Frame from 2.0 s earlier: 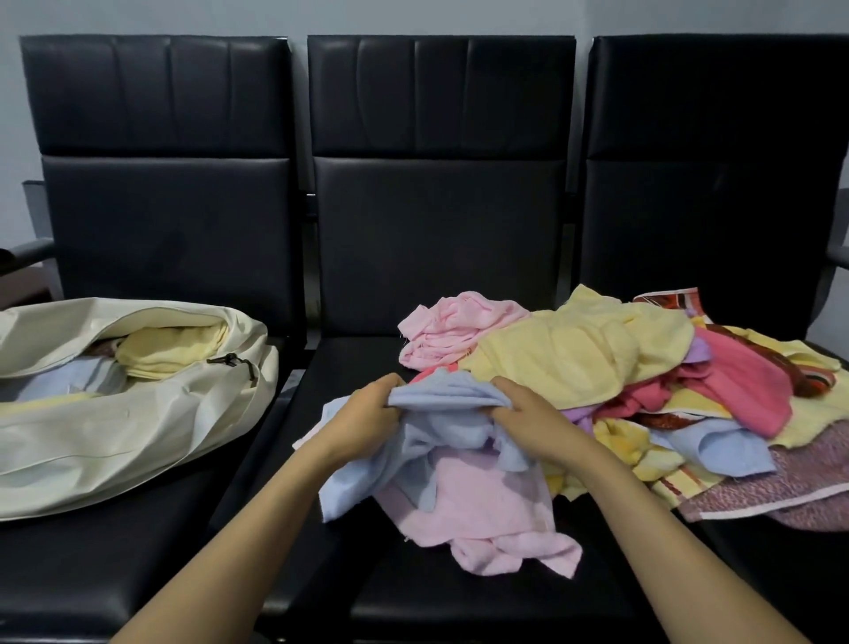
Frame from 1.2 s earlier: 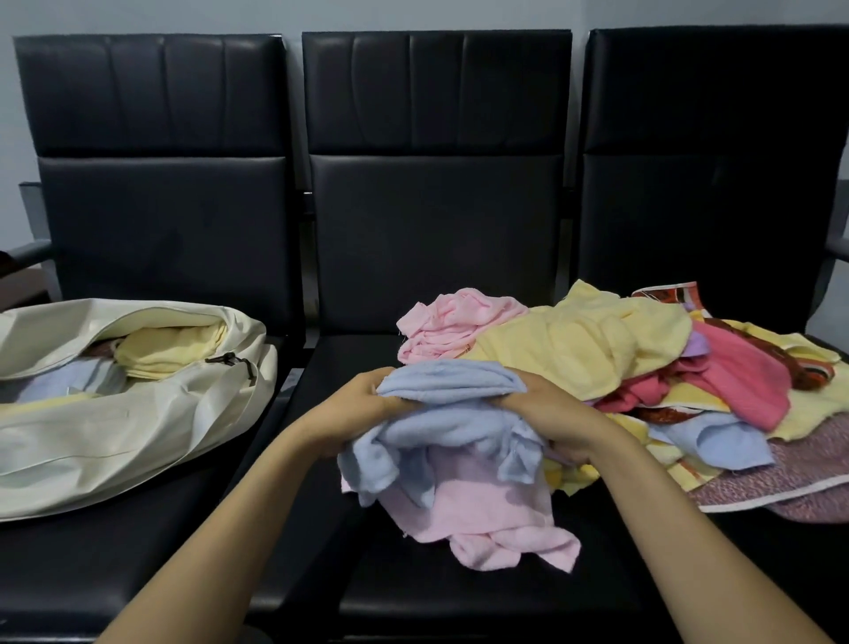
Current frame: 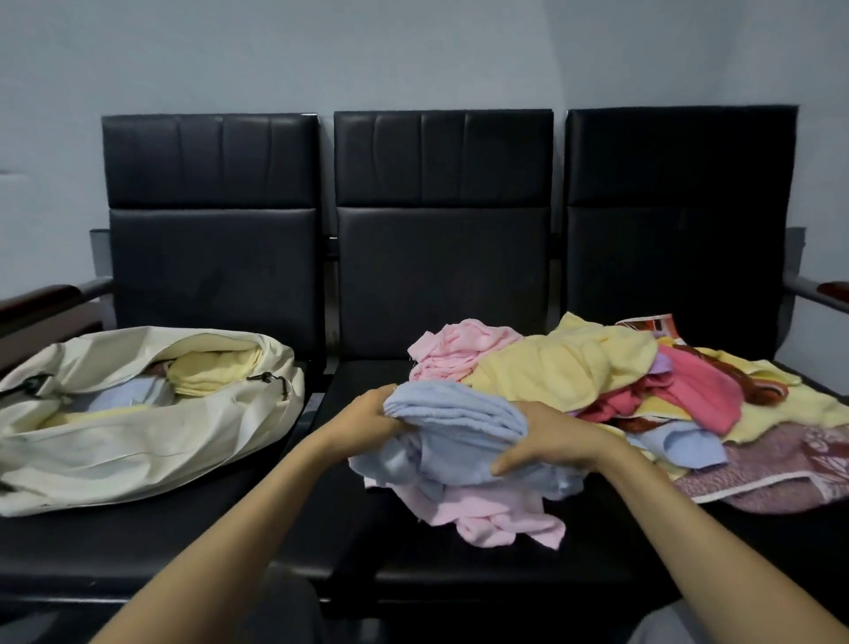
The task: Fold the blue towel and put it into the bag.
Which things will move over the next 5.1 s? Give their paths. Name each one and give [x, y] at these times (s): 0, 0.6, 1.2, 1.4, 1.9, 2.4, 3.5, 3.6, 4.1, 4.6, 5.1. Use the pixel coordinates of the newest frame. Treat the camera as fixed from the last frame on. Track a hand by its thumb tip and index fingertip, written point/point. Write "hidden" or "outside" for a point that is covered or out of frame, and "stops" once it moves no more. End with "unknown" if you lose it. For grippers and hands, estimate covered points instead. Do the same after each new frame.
light blue towel: [454, 436] [477, 425] [455, 293] [455, 372] [446, 471] [449, 474] [446, 467] [444, 467] [444, 476] stops
left hand: [411, 425]/[420, 408] [420, 359]/[434, 331] [352, 296]/[362, 281] [380, 397]/[373, 380] [416, 444]/[392, 464] [446, 436]/[438, 430] [384, 409]/[359, 445] [373, 430]/[345, 449] [368, 414]/[351, 406] [363, 394]/[345, 415] [361, 424]/[354, 417]
right hand: [490, 474]/[469, 426] [540, 318]/[522, 295] [552, 292]/[539, 275] [522, 384]/[514, 372] [486, 451]/[511, 458] [482, 438]/[477, 434] [512, 407]/[510, 405] [508, 404]/[504, 403] [497, 411]/[494, 408] [491, 419]/[494, 414] [491, 418]/[488, 418]

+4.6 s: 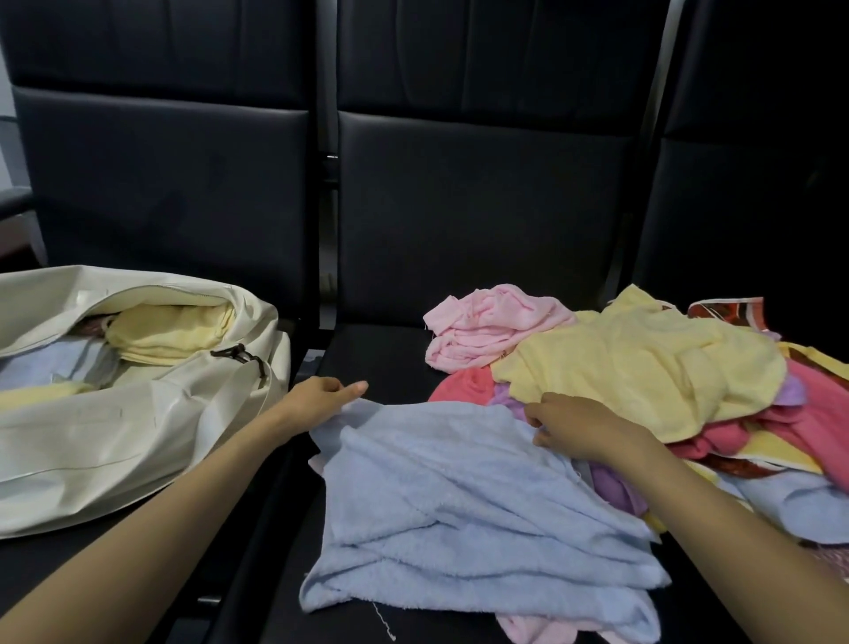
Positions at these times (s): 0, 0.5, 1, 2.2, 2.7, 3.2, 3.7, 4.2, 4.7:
light blue towel: [471, 511] [470, 512] [476, 513] [595, 447] [531, 456] [507, 465] [471, 535] [461, 480] [461, 478]
left hand: [367, 386]/[342, 414] [363, 423]/[353, 414] [345, 396]/[331, 403] [184, 58]/[215, 53] [224, 144]/[261, 131] [209, 365]/[219, 367] [305, 455]/[312, 467] [331, 392]/[321, 389] [354, 426]/[330, 422]
right hand: [534, 433]/[539, 428] [536, 435]/[531, 433] [599, 442]/[611, 422] outside outside [831, 386]/outside [649, 499]/[651, 487] [567, 399]/[556, 396] [610, 412]/[597, 408]

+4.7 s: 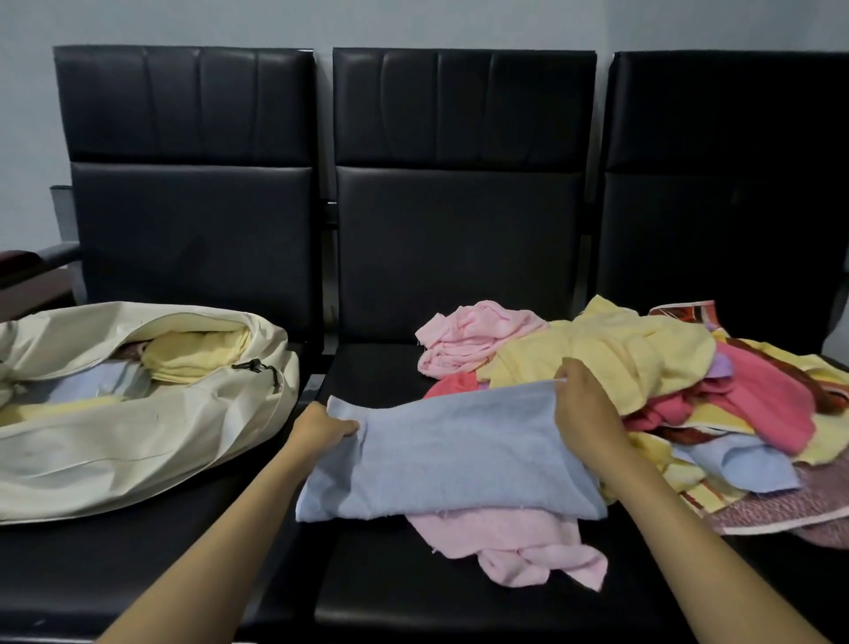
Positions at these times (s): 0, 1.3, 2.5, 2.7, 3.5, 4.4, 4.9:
light blue towel: [448, 458] [438, 461] [463, 453] [498, 456] [512, 452] [514, 379] [447, 438]
left hand: [356, 421]/[335, 421] [350, 428]/[312, 432] [388, 385]/[398, 369] [486, 384]/[494, 355] [484, 433]/[448, 430] [521, 315]/[526, 311] [414, 388]/[398, 398]
right hand: [568, 390]/[558, 388] [507, 430]/[501, 419] [473, 445]/[468, 426] [523, 433]/[517, 436] [540, 441]/[552, 410] [557, 378]/[535, 389] [505, 408]/[495, 386]

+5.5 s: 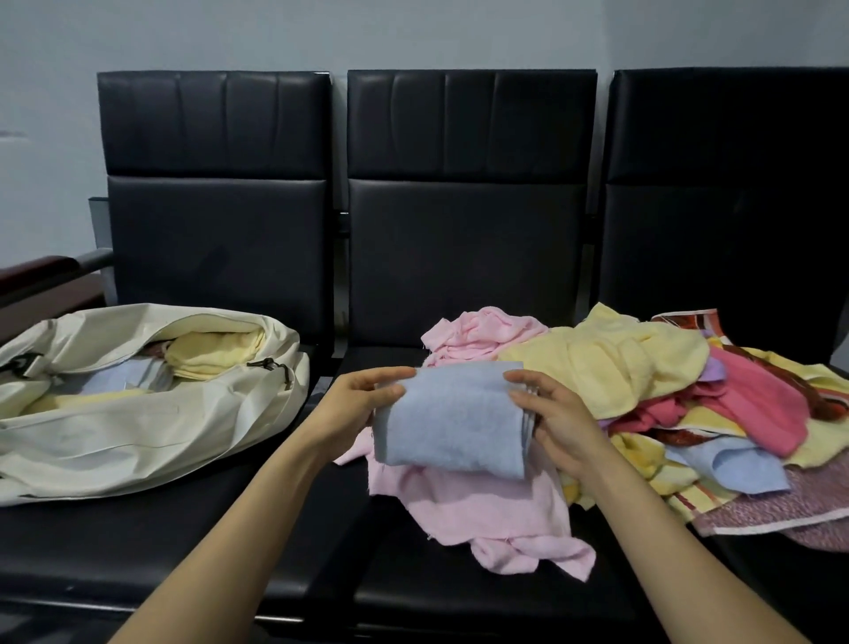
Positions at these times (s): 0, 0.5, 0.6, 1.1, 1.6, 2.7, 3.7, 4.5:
light blue towel: [454, 420] [456, 416] [458, 411] [460, 410] [455, 403] [216, 380] [231, 391] [193, 383]
left hand: [406, 389]/[418, 373] [413, 411]/[412, 356] [414, 409]/[418, 360] [422, 417]/[412, 398] [417, 399]/[415, 390] [167, 380]/[180, 364] [175, 384]/[190, 377] [253, 337]/[264, 331]
right hand: [506, 397]/[502, 380] [492, 432]/[494, 375] [495, 423]/[499, 365] [505, 417]/[506, 396] [507, 392]/[495, 381] [218, 355]/[238, 331] [240, 361]/[249, 355] [340, 336]/[326, 326]

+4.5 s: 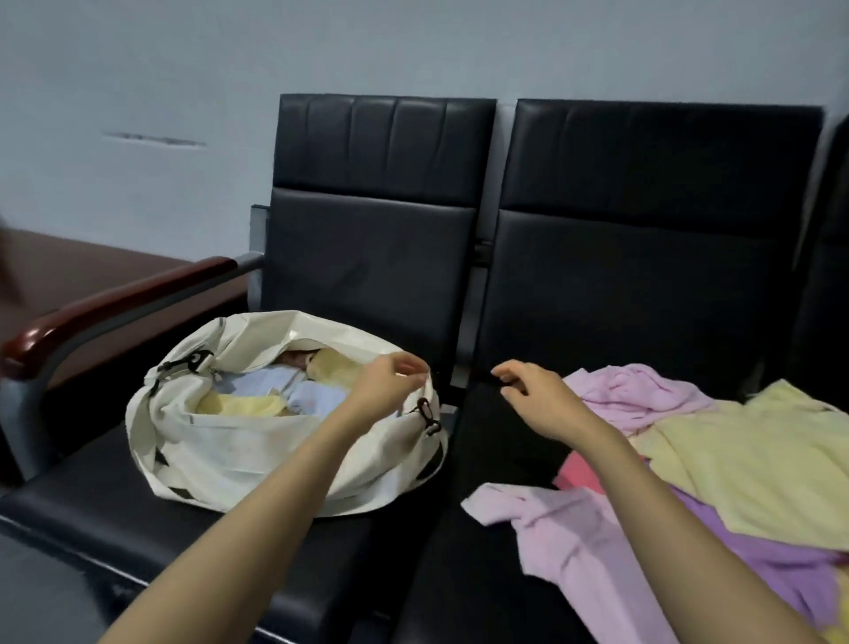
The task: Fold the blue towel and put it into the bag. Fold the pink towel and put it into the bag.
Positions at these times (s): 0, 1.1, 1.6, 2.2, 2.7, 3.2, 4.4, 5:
light pink towel: [577, 551] [699, 615] [677, 602] [680, 605] [669, 604] [656, 600] [661, 610] [639, 612]
left hand: [419, 376]/[429, 371] [672, 574]/[654, 534] [626, 537]/[614, 531] [630, 495]/[628, 505] [616, 526]/[604, 530] [632, 629]/[586, 556] [647, 597]/[630, 568] [554, 620]/[560, 577]
right hand: [505, 388]/[487, 372] [743, 557]/[740, 522] [725, 531]/[708, 516] [663, 502]/[672, 514] [696, 567]/[703, 569] [656, 546]/[648, 547] [679, 576]/[687, 593] [695, 643]/[702, 642]

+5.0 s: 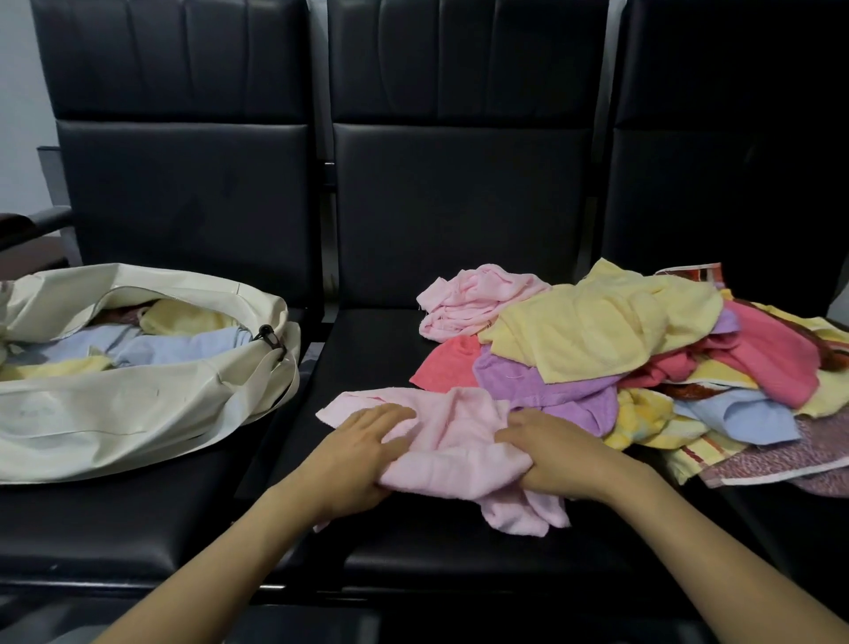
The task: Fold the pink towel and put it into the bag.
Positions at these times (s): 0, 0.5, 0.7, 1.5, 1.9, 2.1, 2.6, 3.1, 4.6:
light pink towel: [451, 454] [451, 459] [458, 447] [459, 437] [452, 496] [450, 502] [449, 500] [458, 449] [435, 452]
left hand: [388, 484]/[402, 451] [423, 462]/[417, 455] [423, 427]/[429, 406] [413, 437]/[425, 411] [413, 552]/[411, 498] [400, 537]/[403, 517] [396, 543]/[386, 520] [367, 397]/[371, 397] [414, 390]/[400, 426]
right hand: [499, 467]/[507, 465] [484, 475]/[495, 457] [493, 410]/[483, 410] [541, 398]/[523, 377] [514, 548]/[510, 501] [530, 538]/[525, 531] [516, 529]/[510, 519] [517, 414]/[500, 389] [470, 427]/[475, 404]

